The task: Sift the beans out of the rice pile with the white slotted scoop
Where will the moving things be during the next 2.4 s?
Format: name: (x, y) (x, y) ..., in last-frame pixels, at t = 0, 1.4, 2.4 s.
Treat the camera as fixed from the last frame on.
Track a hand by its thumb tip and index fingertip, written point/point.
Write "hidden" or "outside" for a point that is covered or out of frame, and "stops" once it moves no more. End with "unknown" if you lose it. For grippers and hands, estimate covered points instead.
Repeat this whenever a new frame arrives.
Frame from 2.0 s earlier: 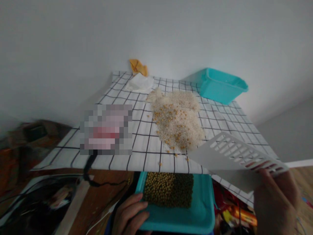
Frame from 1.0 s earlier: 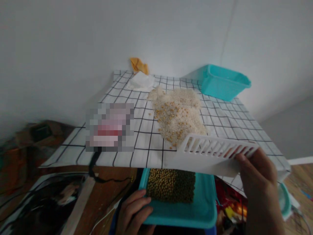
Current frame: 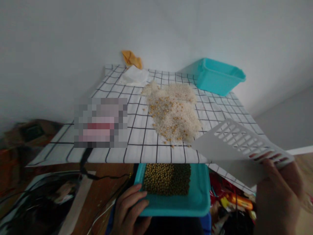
white slotted scoop: (239, 151) (227, 144) (220, 152)
right hand: (262, 158)/(269, 165) (251, 150)/(253, 153) (241, 155)/(241, 153)

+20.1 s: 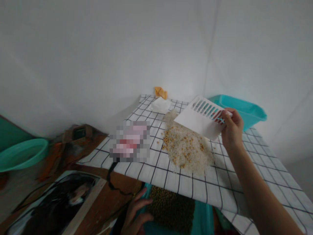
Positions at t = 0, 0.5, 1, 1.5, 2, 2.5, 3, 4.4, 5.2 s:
white slotted scoop: (202, 117) (247, 128) (201, 159) (184, 173) (255, 201) (229, 180) (222, 183) (224, 201) (225, 194)
teal tray of beans: (177, 213) (175, 214) (171, 214) (157, 207) (169, 218) (180, 223) (176, 221) (177, 219) (177, 219)
left hand: (141, 224)/(151, 224) (142, 220)/(153, 220) (137, 221)/(147, 219) (122, 219)/(133, 217) (134, 225)/(146, 228) (148, 225)/(158, 228) (145, 219)/(156, 220) stops
right hand: (224, 111)/(224, 113) (268, 134)/(263, 133) (231, 167)/(229, 157) (211, 183)/(205, 173) (295, 231)/(285, 210) (259, 200)/(257, 188) (255, 201)/(250, 188) (264, 223)/(253, 216) (263, 218)/(252, 208)

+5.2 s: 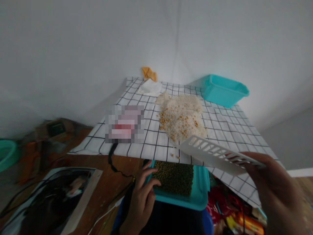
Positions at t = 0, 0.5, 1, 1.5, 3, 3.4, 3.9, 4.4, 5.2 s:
white slotted scoop: (218, 155) (226, 155) (229, 133) (225, 138) (235, 168) (233, 169) (226, 162) (220, 162) (222, 162)
right hand: (246, 164)/(238, 159) (258, 163)/(252, 159) (248, 140)/(246, 132) (245, 144)/(244, 137) (268, 183)/(260, 173) (265, 183)/(257, 173) (257, 176)/(248, 168) (252, 176)/(239, 166) (255, 173)/(247, 165)

